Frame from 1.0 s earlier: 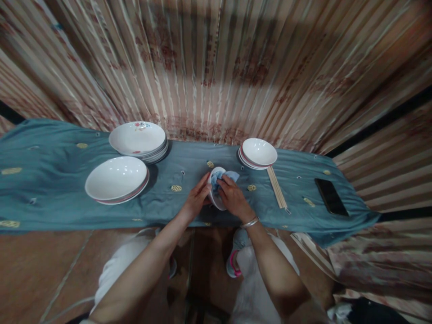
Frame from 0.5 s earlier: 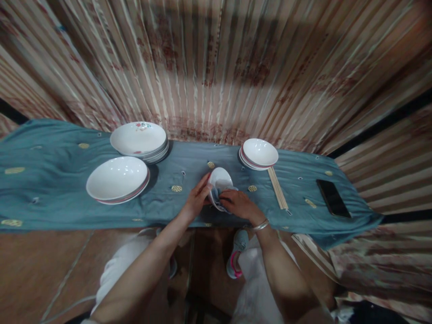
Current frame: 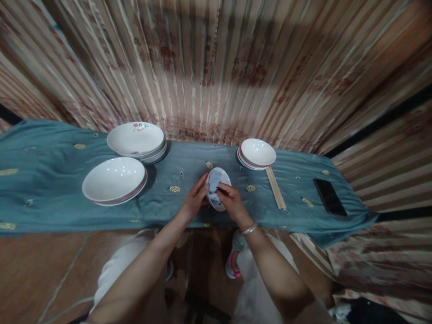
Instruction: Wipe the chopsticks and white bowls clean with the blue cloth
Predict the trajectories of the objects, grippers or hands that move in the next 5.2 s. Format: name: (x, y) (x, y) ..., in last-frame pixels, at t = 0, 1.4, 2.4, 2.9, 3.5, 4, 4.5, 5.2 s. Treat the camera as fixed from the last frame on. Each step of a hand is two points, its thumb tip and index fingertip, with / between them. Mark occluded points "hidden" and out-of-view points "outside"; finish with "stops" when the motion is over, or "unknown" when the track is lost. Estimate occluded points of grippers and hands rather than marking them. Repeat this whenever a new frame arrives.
blue cloth: (215, 186) (209, 178) (222, 183) (215, 191) (221, 190) (218, 208) (227, 197) (217, 171)
right hand: (213, 191)/(209, 190) (210, 183)/(204, 178) (222, 195)/(214, 192) (214, 194)/(208, 194) (220, 195)/(216, 195) (219, 212)/(214, 207) (235, 202)/(227, 195) (223, 175)/(218, 167)

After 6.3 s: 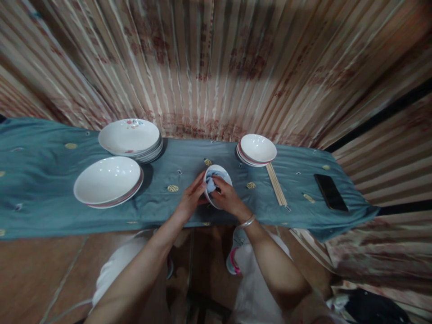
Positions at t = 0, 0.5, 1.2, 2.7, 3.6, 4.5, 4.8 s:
small white bowl with red flower: (217, 186) (218, 186) (219, 189) (208, 185) (206, 184) (200, 176) (199, 172)
blue cloth: (212, 184) (210, 193) (222, 208) (247, 183) (198, 182) (201, 166) (218, 162)
left hand: (208, 182)/(206, 172) (204, 181)/(204, 173) (209, 183)/(207, 174) (213, 202)/(214, 189) (205, 189)/(203, 187) (195, 172)/(203, 174) (187, 169)/(192, 171)
right hand: (211, 190)/(205, 183) (206, 194)/(209, 192) (218, 206)/(216, 205) (255, 172)/(244, 173) (205, 186)/(201, 173) (207, 170)/(202, 157) (218, 163)/(210, 158)

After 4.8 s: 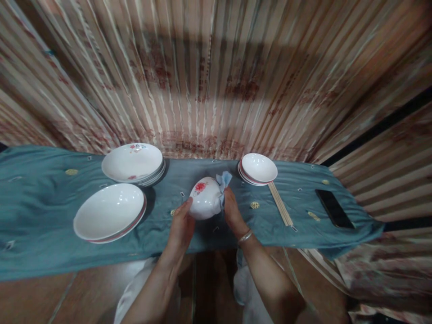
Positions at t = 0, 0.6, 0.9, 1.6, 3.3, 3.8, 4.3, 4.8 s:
small white bowl with red flower: (205, 198) (193, 193) (192, 193) (202, 191) (204, 197) (192, 194) stops
blue cloth: (223, 184) (211, 200) (198, 207) (191, 203) (219, 182) (212, 191) (203, 203) (192, 217)
left hand: (194, 196)/(198, 196) (181, 191)/(188, 182) (181, 190)/(191, 185) (188, 193)/(193, 190) (194, 196)/(197, 196) (177, 191)/(186, 185) (171, 192)/(180, 183) (174, 192)/(183, 184)
right hand: (223, 186)/(214, 180) (205, 208)/(206, 195) (198, 221)/(204, 200) (196, 207)/(191, 189) (215, 180)/(211, 186) unknown

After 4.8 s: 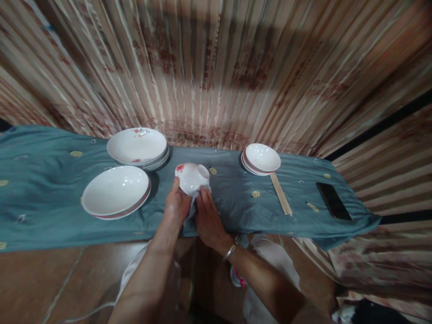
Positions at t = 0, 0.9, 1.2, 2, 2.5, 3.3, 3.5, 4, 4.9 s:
small white bowl with red flower: (192, 180) (201, 178) (204, 177) (202, 180) (197, 179) (198, 178) (202, 178) (211, 180) (203, 180)
blue cloth: (195, 200) (193, 189) (193, 186) (218, 181) (210, 187) (197, 197) (202, 192) (220, 179) (222, 181)
left hand: (177, 176)/(187, 169) (179, 174)/(193, 176) (184, 172)/(195, 174) (196, 177)/(197, 177) (190, 176)/(193, 175) (192, 177)/(194, 177) (200, 178)/(200, 178) (208, 183)/(207, 185) (195, 177)/(197, 175)
right hand: (200, 212)/(199, 192) (195, 196)/(185, 181) (198, 187)/(192, 171) (220, 174)/(210, 172) unknown

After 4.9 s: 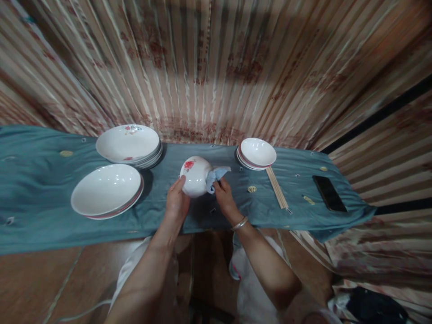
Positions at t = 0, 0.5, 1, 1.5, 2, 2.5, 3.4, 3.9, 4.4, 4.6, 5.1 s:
small white bowl with red flower: (196, 176) (202, 178) (197, 177) (200, 178) (201, 179) (198, 178) (208, 184) (209, 184) (200, 182) (196, 179) (194, 174)
blue cloth: (216, 177) (221, 177) (217, 181) (217, 177) (220, 178) (216, 178) (204, 176) (219, 169) (221, 174) (216, 182) (201, 192)
left hand: (187, 174)/(190, 172) (195, 176)/(196, 175) (188, 174)/(191, 172) (193, 175)/(195, 174) (194, 176)/(196, 175) (190, 174)/(193, 172) (204, 185)/(205, 184) (204, 183)/(207, 182) (190, 177)/(195, 175) (186, 175)/(190, 173) (188, 175)/(190, 177)
right hand: (212, 180)/(210, 176) (218, 176)/(215, 177) (213, 183)/(211, 181) (213, 179)/(213, 175) (218, 179)/(214, 180) (212, 182)/(211, 176) (208, 182)/(207, 165) (221, 167)/(212, 165) (219, 170)/(214, 174) (216, 172)/(208, 175) (203, 190)/(194, 186)

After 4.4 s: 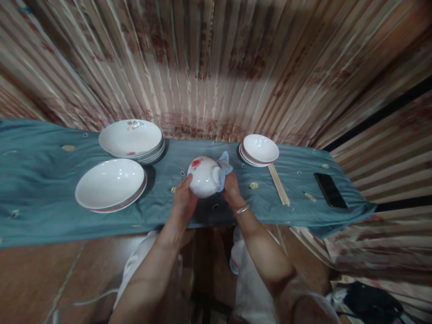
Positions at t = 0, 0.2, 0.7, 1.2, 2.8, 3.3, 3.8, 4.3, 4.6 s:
small white bowl with red flower: (204, 176) (200, 174) (198, 168) (205, 173) (236, 166) (265, 145) (262, 147) stops
blue cloth: (223, 170) (218, 178) (204, 188) (206, 195) (252, 197) (267, 173) (265, 170) (241, 183) (206, 189)
left hand: (194, 172)/(198, 170) (189, 170)/(193, 169) (192, 170)/(193, 172) (207, 179)/(207, 185) (227, 194)/(219, 170) (259, 179)/(255, 156) (252, 172)/(254, 155) (229, 182)/(225, 163) (196, 187)/(188, 175)
right hand: (222, 165)/(217, 169) (219, 168)/(210, 171) (205, 185)/(197, 182) (204, 187)/(204, 196) (251, 176)/(253, 188) (273, 157)/(273, 166) (268, 152)/(268, 162) (236, 167)/(240, 177) (200, 178)/(201, 169)

